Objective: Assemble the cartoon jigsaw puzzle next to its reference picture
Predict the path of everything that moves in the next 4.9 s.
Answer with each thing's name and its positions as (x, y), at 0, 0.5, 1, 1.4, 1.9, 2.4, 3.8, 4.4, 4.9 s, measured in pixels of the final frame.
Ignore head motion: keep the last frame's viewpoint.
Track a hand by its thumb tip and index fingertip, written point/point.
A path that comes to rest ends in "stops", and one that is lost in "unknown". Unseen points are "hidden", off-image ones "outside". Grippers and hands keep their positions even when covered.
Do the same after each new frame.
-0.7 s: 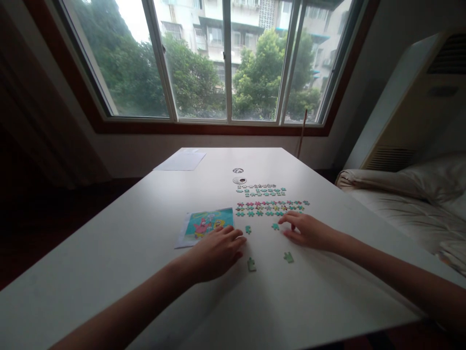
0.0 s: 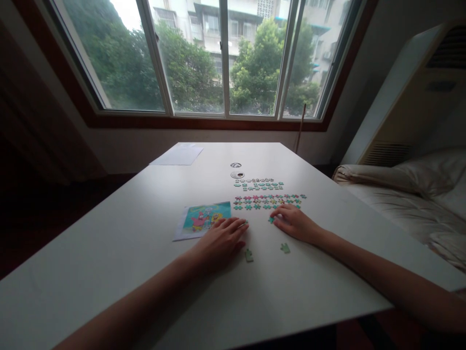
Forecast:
green corner puzzle piece: (248, 256) (248, 256) (250, 258) (248, 264) stops
green corner puzzle piece: (285, 249) (285, 249) (283, 248) (269, 262) stops
left hand: (243, 242)/(250, 229) (243, 243)/(248, 230) (250, 261)/(251, 257) (248, 269)/(250, 266) (241, 242)/(246, 231) (243, 243)/(248, 228) (241, 243)/(244, 231) stops
right hand: (275, 222)/(271, 219) (276, 222)/(271, 218) (284, 253)/(283, 247) (270, 267)/(270, 260) (276, 224)/(272, 225) (272, 228)/(264, 225) (282, 227)/(278, 226) (283, 217)/(279, 215) (282, 187)/(281, 186)

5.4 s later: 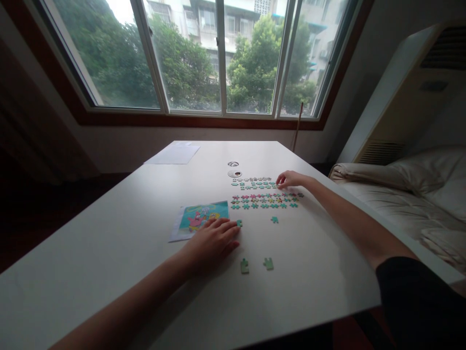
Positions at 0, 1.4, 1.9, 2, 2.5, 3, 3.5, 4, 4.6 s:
green edge puzzle piece: (279, 186) (296, 217) stops
green edge puzzle piece: (242, 189) (242, 189) (242, 189) (242, 189) (242, 189) (243, 189) (256, 185) (274, 203) (278, 207)
left hand: (238, 243)/(242, 232) (238, 243)/(242, 233) (235, 230)/(238, 227) (234, 220)/(236, 220) (244, 187)/(242, 183) (244, 184)/(242, 181) (255, 182)/(254, 184) (279, 205)/(270, 208) (258, 194)/(256, 197)
right hand: (278, 189)/(277, 186) (296, 220)/(296, 219) (301, 225)/(298, 219) (301, 225)/(298, 219) (297, 220)/(297, 218) (297, 219)/(296, 218) (285, 209)/(287, 212) (277, 210)/(276, 213) (279, 209)/(281, 214)

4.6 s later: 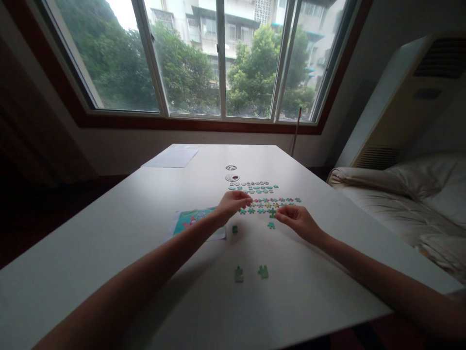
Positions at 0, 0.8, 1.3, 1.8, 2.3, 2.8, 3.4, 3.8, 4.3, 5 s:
green edge puzzle piece: (273, 214) (298, 222) (299, 225) (299, 225) (299, 225) hidden hidden hidden hidden hidden
green edge puzzle piece: (245, 192) (245, 192) (243, 191) (247, 189) (251, 187) (262, 215) (268, 225) (270, 220) (267, 219) (269, 223)
right hand: (275, 215)/(277, 221) (299, 225)/(307, 229) (300, 225)/(308, 229) (293, 217)/(301, 221) (287, 212)/(292, 216) (267, 228)/(266, 229) (270, 223)/(272, 228) (271, 222)/(276, 226) (268, 228)/(272, 230) (274, 220)/(275, 225)

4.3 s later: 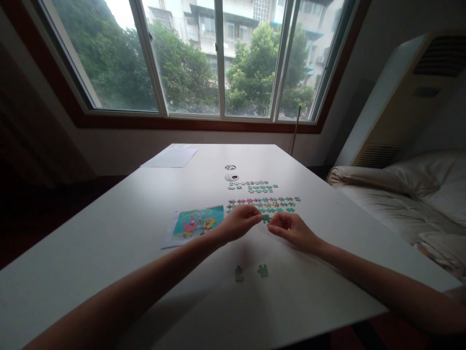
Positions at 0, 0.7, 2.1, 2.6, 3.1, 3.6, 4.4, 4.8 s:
green edge puzzle piece: (293, 225) (293, 225) (293, 225) (290, 222) (269, 221) (268, 219) (282, 230) (287, 236)
green edge puzzle piece: (267, 219) (269, 223) (294, 235) (294, 235) (294, 235) hidden hidden (294, 234)
left hand: (262, 217)/(261, 224) (263, 219)/(261, 225) (251, 209)/(249, 212) (257, 216)/(255, 220) (268, 226)/(266, 230) (271, 222)/(265, 226) (270, 226)/(269, 229) (274, 254)/(283, 243)
right hand: (268, 227)/(272, 230) (273, 220)/(274, 224) (296, 228)/(291, 223) (292, 226)/(288, 220) (271, 224)/(272, 220) (271, 225)/(270, 220) (284, 232)/(282, 226) (297, 240)/(293, 232)

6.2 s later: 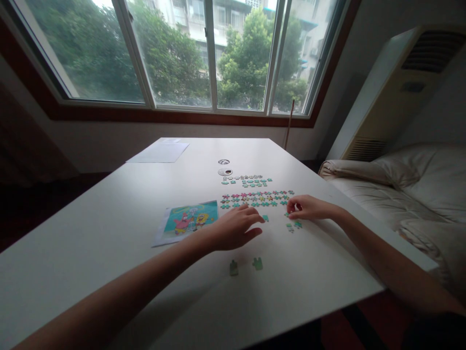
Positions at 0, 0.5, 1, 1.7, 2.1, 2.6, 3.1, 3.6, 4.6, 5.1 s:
green edge puzzle piece: (288, 215) (286, 216) (265, 225) (266, 218) (266, 218) (277, 208) (308, 221) (307, 225) stops
left hand: (261, 232)/(266, 226) (263, 236)/(269, 233) (263, 226)/(261, 230) (267, 222)/(262, 227) (269, 222)/(264, 228) (247, 212)/(250, 214) (240, 205)/(242, 208) (237, 199)/(237, 202) (247, 187)/(246, 182) (250, 184)/(248, 182)
right hand: (289, 218)/(290, 215) (289, 219)/(289, 216) (269, 224)/(267, 224) (269, 209)/(269, 215) (268, 214)/(269, 218) (280, 202)/(282, 207) (308, 218)/(310, 221) (305, 216)/(311, 220) (290, 209)/(293, 213) (286, 209)/(289, 213)

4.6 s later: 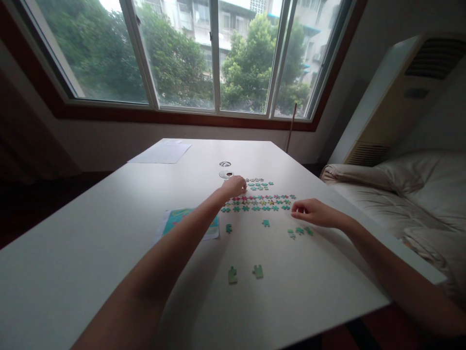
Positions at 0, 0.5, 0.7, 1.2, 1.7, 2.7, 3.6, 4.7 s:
green edge puzzle piece: (246, 190) (246, 188) (251, 192) (263, 211) (266, 220) (279, 223) stops
right hand: (292, 214)/(295, 218) (289, 214)/(290, 218) (281, 219)/(283, 222) (267, 216)/(268, 219) (270, 218)/(272, 222) (282, 222)/(285, 225) (283, 217)/(286, 220) (277, 212)/(280, 215)

